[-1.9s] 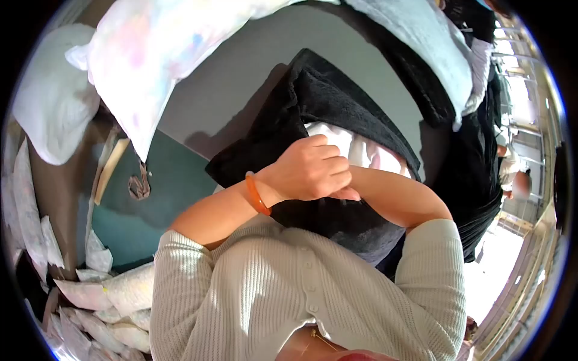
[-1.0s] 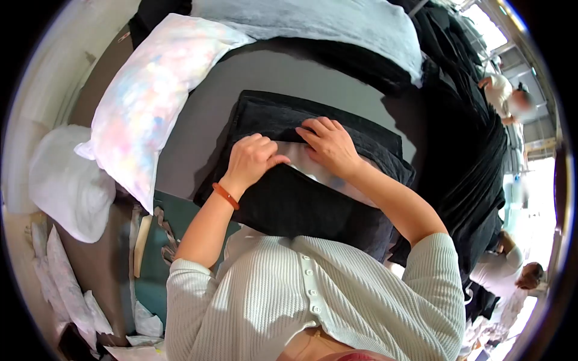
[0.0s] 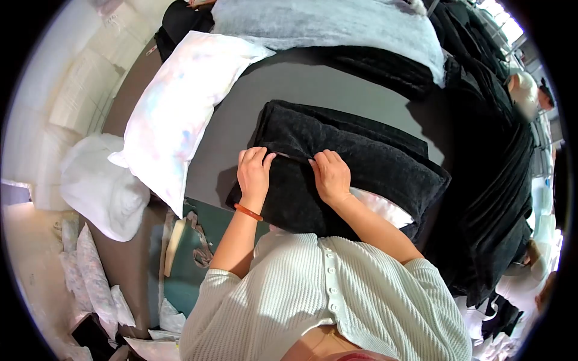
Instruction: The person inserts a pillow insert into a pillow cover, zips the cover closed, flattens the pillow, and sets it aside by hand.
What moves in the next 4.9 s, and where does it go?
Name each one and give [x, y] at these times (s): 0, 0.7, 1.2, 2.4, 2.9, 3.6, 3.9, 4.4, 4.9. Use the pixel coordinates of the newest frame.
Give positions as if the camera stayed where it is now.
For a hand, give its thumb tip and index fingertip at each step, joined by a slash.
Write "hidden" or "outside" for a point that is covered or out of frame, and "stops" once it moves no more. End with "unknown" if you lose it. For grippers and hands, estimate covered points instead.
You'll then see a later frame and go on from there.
black velvet pillow cover: [334, 176] [358, 180] [357, 179] [340, 171] [340, 170] [341, 172] [343, 173] [352, 176] [364, 184]
left hand: [271, 154]/[265, 149] [264, 148]/[264, 148] [270, 148]/[266, 148] [264, 155]/[262, 151] [279, 169]/[280, 162] [275, 153]/[268, 144] [276, 154]/[261, 143] [266, 148]/[267, 143] [262, 149]/[262, 149]
right hand: [312, 160]/[318, 163] [311, 164]/[318, 165] [312, 163]/[318, 164] [314, 157]/[319, 159] [306, 155]/[313, 157] [297, 168]/[289, 150] [297, 166]/[290, 148] [299, 162]/[290, 152] [298, 161]/[290, 150]

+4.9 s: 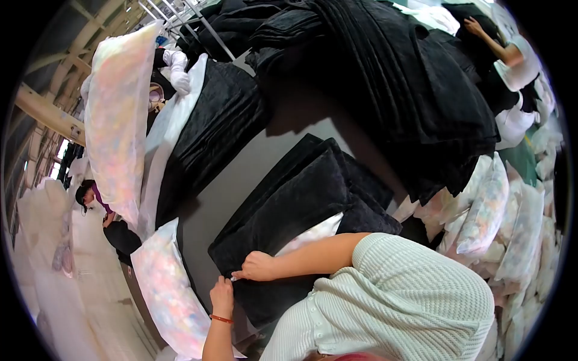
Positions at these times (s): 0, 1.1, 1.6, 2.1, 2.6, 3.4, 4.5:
black velvet pillow cover: [303, 226] [273, 249] [275, 249] [275, 249] [273, 248] [256, 265] [260, 286]
left hand: [228, 286]/[228, 285] [226, 289]/[225, 288] [226, 288]/[223, 287] [226, 288]/[223, 286] [218, 286]/[221, 282] [220, 292]/[217, 294] [227, 292]/[224, 291]
right hand: [244, 275]/[235, 273] [248, 279]/[231, 274] [247, 279]/[232, 274] [247, 278]/[231, 274] [247, 277]/[229, 271] [229, 290]/[233, 286] [236, 280]/[241, 274]

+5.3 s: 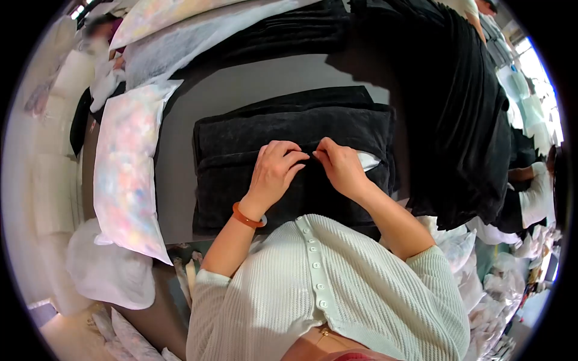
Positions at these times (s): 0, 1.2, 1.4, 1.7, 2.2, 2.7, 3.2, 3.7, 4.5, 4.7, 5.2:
black velvet pillow cover: [296, 167] [301, 163] [313, 163] [336, 163] [353, 162] [363, 164] [367, 167] [357, 160] [346, 161] [348, 161] [338, 160]
left hand: [300, 167]/[302, 156] [272, 147]/[276, 144] [275, 146]/[281, 143] [347, 152]/[364, 142] [379, 147]/[383, 145] [389, 163]/[392, 158] [384, 153]/[385, 150] [381, 151]/[385, 145] [378, 153]/[380, 149] [379, 158]/[384, 151] [301, 155]/[314, 140]
right hand: [317, 153]/[321, 152] [361, 159]/[366, 159] [383, 165]/[388, 164] [382, 165]/[385, 166] [394, 166]/[397, 165] [393, 163]/[392, 159] [393, 152]/[396, 153] [389, 154]/[393, 152] [387, 163]/[395, 158] [388, 165]/[395, 161] [391, 173]/[397, 172]

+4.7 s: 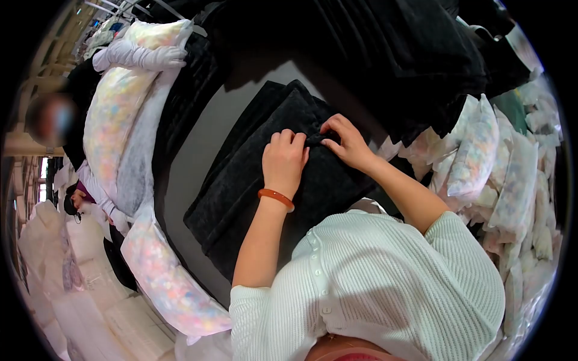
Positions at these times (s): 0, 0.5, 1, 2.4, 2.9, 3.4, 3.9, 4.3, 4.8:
black velvet pillow cover: [282, 176] [272, 184] [261, 195] [257, 196] [255, 194] [233, 201] [247, 179] [246, 182] [242, 204]
left hand: [306, 148]/[303, 140] [242, 206]/[239, 189] [236, 254]/[224, 243] [220, 271]/[227, 275] [206, 247]/[214, 248] [184, 239]/[169, 236] [253, 199]/[230, 178] [261, 217]/[237, 196] [250, 212]/[226, 193]
right hand: [324, 142]/[326, 133] [333, 146]/[337, 140] [300, 128]/[313, 107] [348, 111]/[346, 108] [313, 99]/[320, 106] [270, 104]/[261, 84] [273, 180]/[247, 156] [287, 193]/[255, 171] [273, 189]/[249, 165]

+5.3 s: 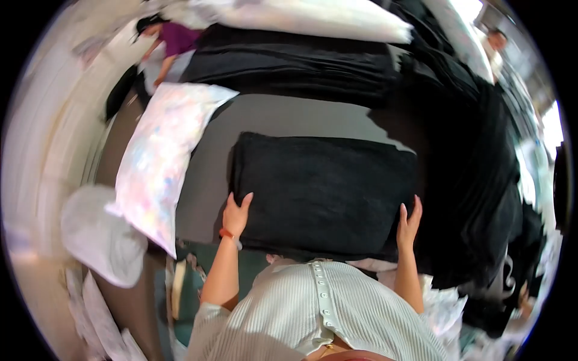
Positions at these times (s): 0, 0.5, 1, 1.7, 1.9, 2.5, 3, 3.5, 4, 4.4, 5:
black velvet pillow cover: [325, 197] [376, 227] [429, 338] [467, 347] [488, 331] [529, 231] [513, 215] [519, 228] [531, 267] hidden hidden
black velvet pillow cover: [321, 189] [321, 189] [321, 189] [321, 189] [321, 189] [321, 189] [321, 189] [321, 189] [321, 189] [307, 192] [349, 191]
left hand: [251, 194]/[230, 193] [262, 196]/[252, 180] [416, 319]/[429, 293] [455, 281]/[457, 273] [414, 264]/[415, 255] [385, 296]/[381, 287] [365, 316]/[359, 311] [262, 263]/[257, 258] [234, 234]/[229, 235] [233, 234]/[228, 235] [132, 197]/[139, 199]
right hand: [405, 205]/[419, 194] [416, 255]/[404, 254] outside outside outside [523, 255]/[520, 249] [495, 225]/[492, 225] [529, 249]/[530, 240] [294, 225]/[289, 212] [285, 178]/[279, 167] [290, 222]/[288, 216]

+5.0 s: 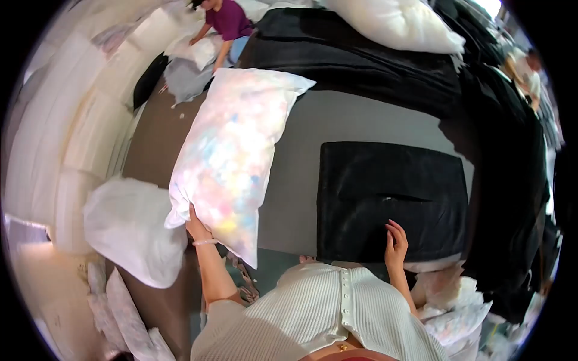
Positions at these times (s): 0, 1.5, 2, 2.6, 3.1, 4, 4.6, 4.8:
pastel foam-filled pillow insert: [233, 153] [461, 233] [463, 225] [464, 228] [469, 229] [458, 237] [436, 230] [439, 230]
left hand: [193, 201]/[199, 202] [440, 213]/[439, 202] [440, 226]/[441, 197] [442, 231]/[450, 223] [445, 229]/[453, 220] [413, 253]/[424, 234] [415, 244]/[427, 229] [410, 243]/[418, 230]
right hand: [390, 232]/[388, 226] [444, 213]/[435, 205] [441, 217]/[431, 209] [453, 231]/[447, 223] [452, 245]/[447, 227] [462, 196]/[453, 185] [448, 188]/[443, 181] [456, 196]/[451, 184]

